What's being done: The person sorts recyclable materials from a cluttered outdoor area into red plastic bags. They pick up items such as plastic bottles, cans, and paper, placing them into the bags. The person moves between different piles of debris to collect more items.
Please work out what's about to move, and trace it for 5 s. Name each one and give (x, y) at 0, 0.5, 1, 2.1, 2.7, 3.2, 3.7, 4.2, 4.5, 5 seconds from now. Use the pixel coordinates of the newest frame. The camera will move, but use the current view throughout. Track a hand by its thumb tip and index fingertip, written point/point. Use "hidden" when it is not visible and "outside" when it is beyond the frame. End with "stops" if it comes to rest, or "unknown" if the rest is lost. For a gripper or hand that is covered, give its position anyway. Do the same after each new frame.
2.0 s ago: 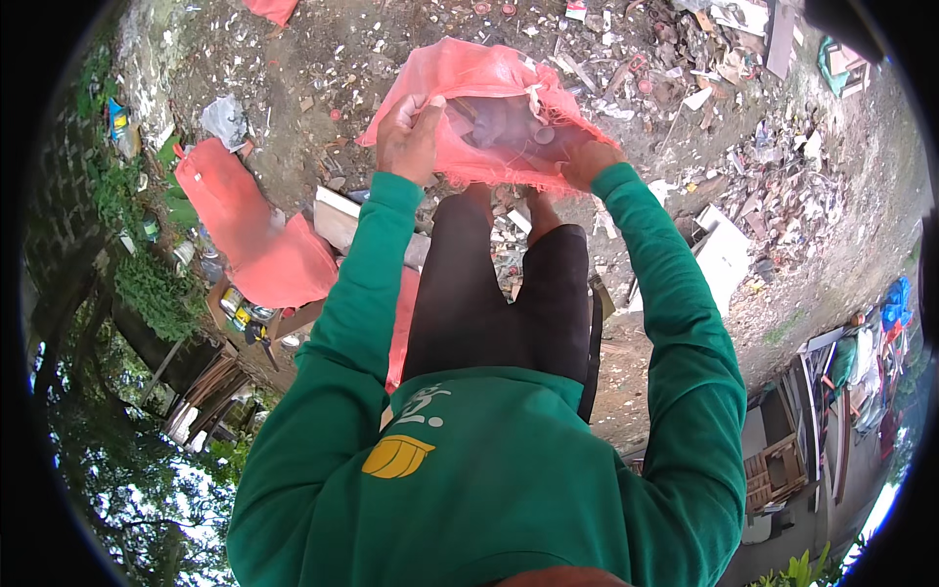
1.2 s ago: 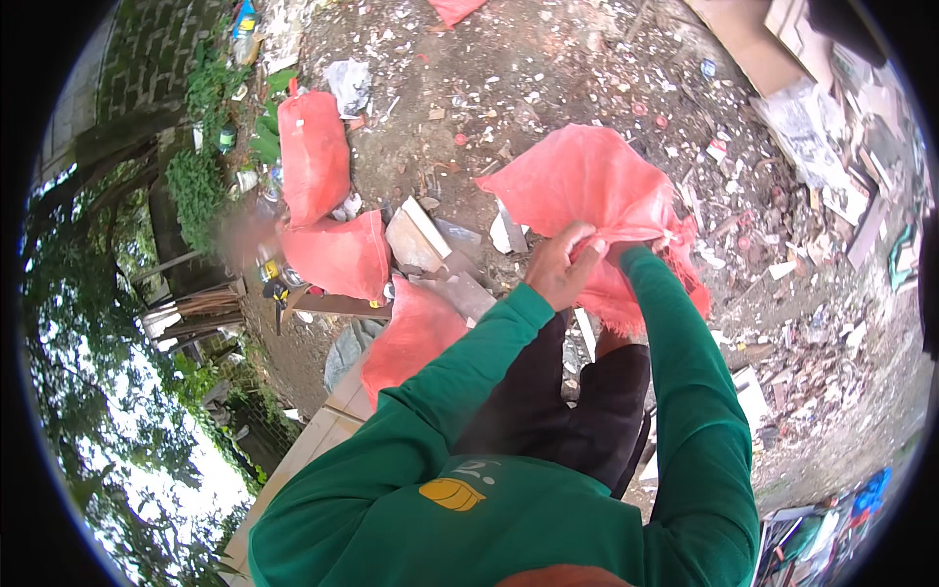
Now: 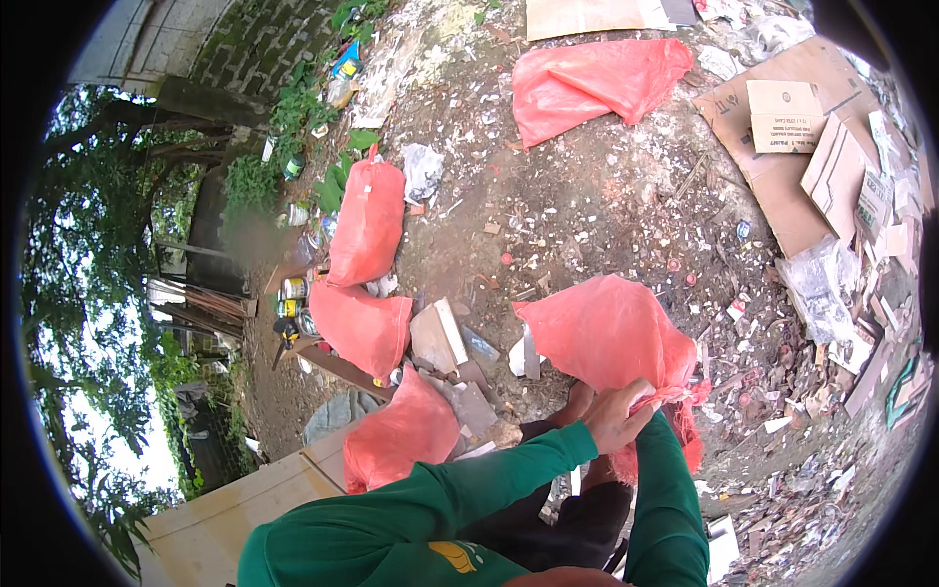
red woven sack with frayed rim: (616, 340) (614, 326) (653, 341) (649, 380) (647, 395) (593, 359) (592, 351) (628, 340) stops
black and yellow adhesive can: hidden hidden hidden (701, 456) (791, 523) (713, 552) hidden hidden hidden hidden
left hand: (659, 407)/(654, 394) (631, 388)/(629, 375) (625, 346)/(623, 336) (648, 362)/(639, 349) (617, 345)/(612, 336) (530, 293)/(527, 286) (542, 283)/(540, 279) (607, 268)/(602, 261) (622, 259)/(617, 252) (615, 287)/(607, 280)
right hand: (643, 369)/(652, 356) (620, 373)/(631, 361) (611, 335)/(624, 324) (665, 496)/(731, 480) (767, 574)/(761, 573) (728, 563)/(708, 572) (736, 246)/(763, 242) (709, 368)/(714, 370) (720, 375)/(720, 371) (684, 381)/(725, 387)

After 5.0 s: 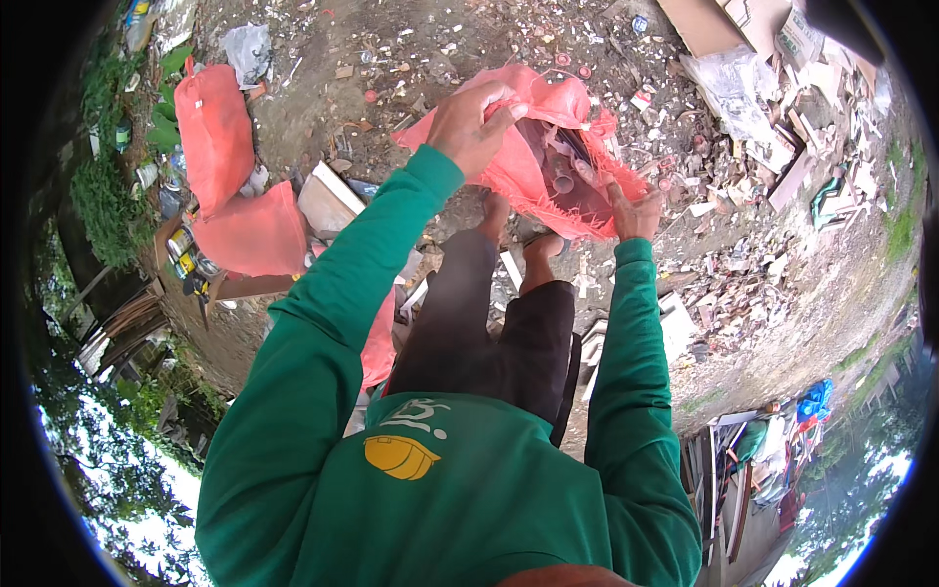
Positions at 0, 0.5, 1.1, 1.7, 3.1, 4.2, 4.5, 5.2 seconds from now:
red woven sack with frayed rim: (546, 154) (525, 161) (434, 189) (476, 92) (512, 83) (535, 96) (542, 96) (518, 88)
left hand: (523, 110)/(508, 101) (503, 173)/(481, 158) (271, 177)/(277, 157) (389, 119)/(379, 116) (437, 54)/(424, 48) (529, 161)/(512, 153) (503, 114)/(508, 112) (440, 93)/(447, 81)
right hand: (610, 183)/(653, 184) (612, 229)/(608, 228) (634, 165)/(612, 154) (581, 46)/(595, 47) (608, 76)/(613, 39) (603, 88)/(605, 84) (606, 56)/(609, 54) (579, 120)/(654, 131)

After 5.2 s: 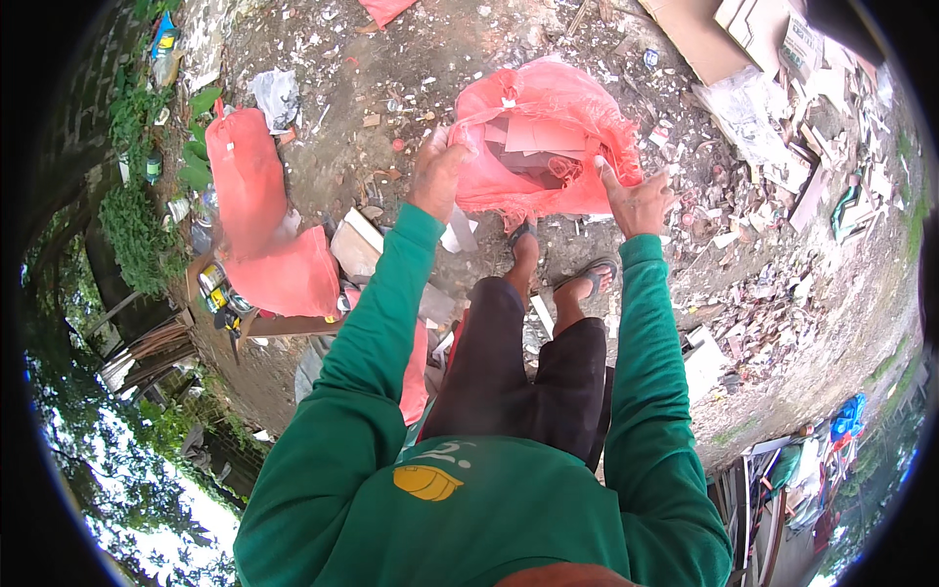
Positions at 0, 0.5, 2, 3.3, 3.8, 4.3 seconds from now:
red woven sack with frayed rim: (540, 139) (564, 158) (628, 216) outside (323, 7) outside
left hand: (467, 149)/(472, 136) (586, 289)/(579, 262) (477, 400)/(478, 398) (371, 172)/(373, 187) (352, 36)/(341, 59) (254, 123)/(241, 143)
right hand: (600, 166)/(672, 171) (591, 219)/(569, 223) (701, 156)/(694, 160) outside outside outside

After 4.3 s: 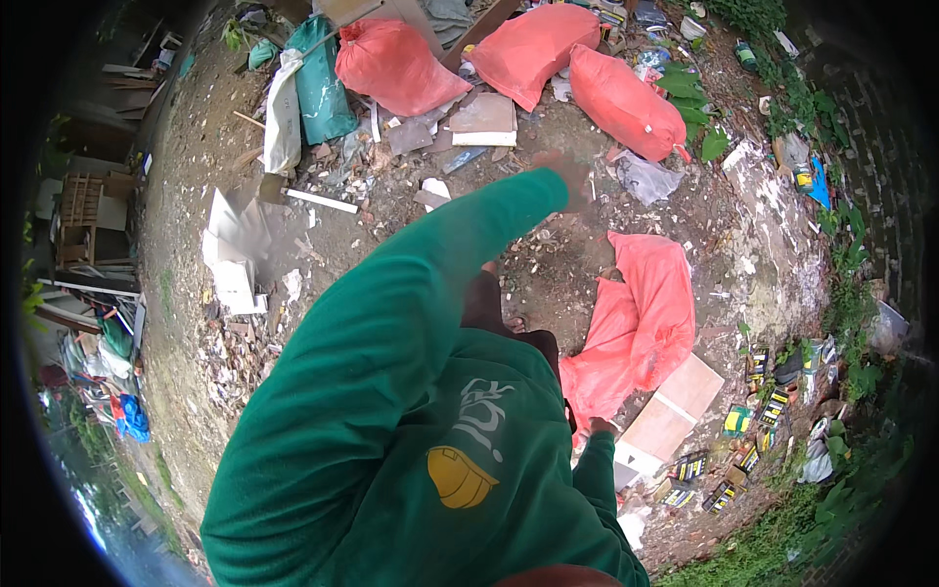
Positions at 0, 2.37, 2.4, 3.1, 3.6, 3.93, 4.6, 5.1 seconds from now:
red woven sack with frayed rim: (599, 360) (674, 225) stops
left hand: (568, 225)/(577, 200) (506, 249)/(499, 242) (507, 244)/(505, 235) (444, 264)/(440, 258) (369, 299)/(367, 295) (405, 270)/(402, 269) (461, 330)/(439, 329) (412, 326)/(396, 317)
right hand: (592, 416)/(594, 419) (685, 278)/(684, 281) (684, 273)/(683, 276) (681, 233)/(685, 236) (685, 240)/(687, 245) (678, 232)/(679, 235) (618, 210)/(617, 209) (506, 251)/(506, 236)

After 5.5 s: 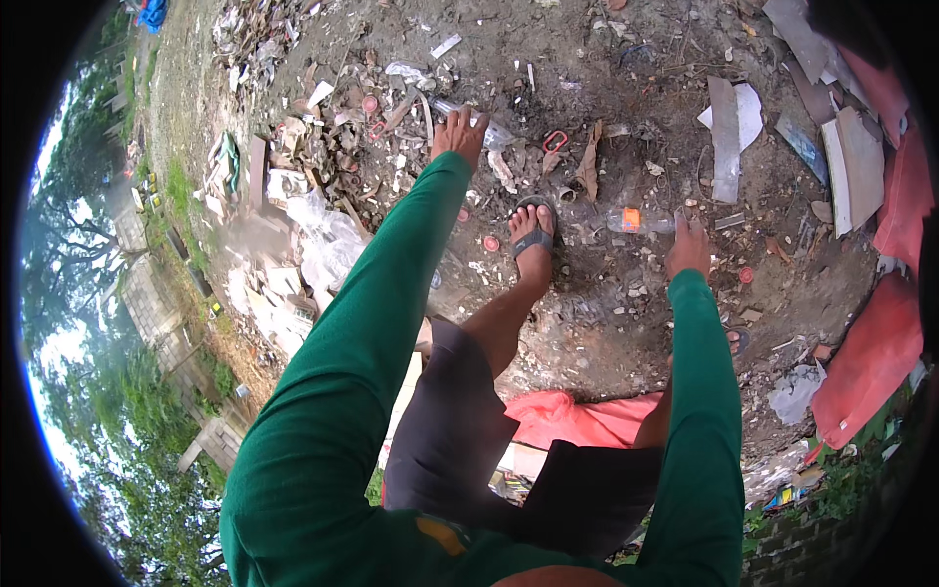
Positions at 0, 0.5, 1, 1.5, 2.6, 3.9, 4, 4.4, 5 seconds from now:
plastic bottle with orange label: (638, 222) (662, 211) (696, 335) (852, 461) hidden hidden hidden hidden hidden
clear plastic bottle: (481, 129) (503, 141) (640, 307) (852, 440) hidden hidden hidden hidden hidden
left hand: (465, 146)/(483, 118) (498, 169)/(493, 135) (648, 331)/(621, 311) (744, 430)/(739, 387) unknown
right hand: (682, 246)/(683, 216) (642, 254)/(649, 254) (643, 368)/(644, 355) (853, 463)/(843, 446) (717, 502)/(706, 491) (818, 427)/(810, 423) (817, 413)/(807, 409) (817, 411)/(811, 414) unknown

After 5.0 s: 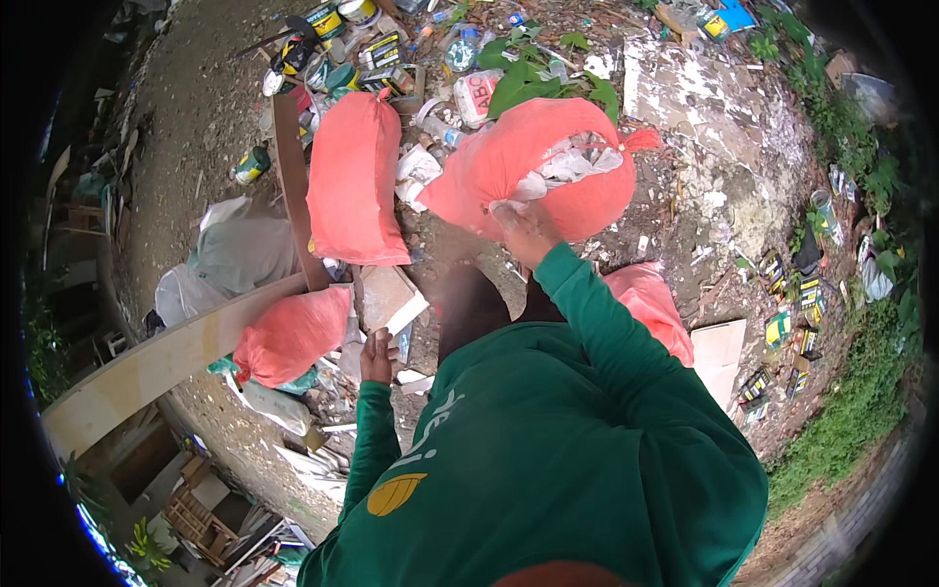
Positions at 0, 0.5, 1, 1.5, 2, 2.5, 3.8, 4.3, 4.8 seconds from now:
knotted red sack full of paper: (540, 169) (594, 305) (553, 336) (544, 329) (552, 336) (550, 347) (547, 347) (544, 337) (541, 331)
left hand: (380, 334)/(386, 331) (546, 311)/(533, 316) (523, 361)/(514, 326) (500, 343)/(494, 327) (510, 368)/(542, 361) (511, 362)/(538, 350) (531, 339)/(540, 342) (509, 347)/(522, 330) (530, 346)/(550, 332)
right hand: (497, 204)/(495, 221) (565, 353)/(567, 362) (509, 394)/(513, 394) (501, 383)/(502, 386) (538, 364)/(544, 370) (555, 388)/(550, 392) (588, 356)/(587, 359) (573, 353)/(575, 356) (566, 344)/(564, 348)

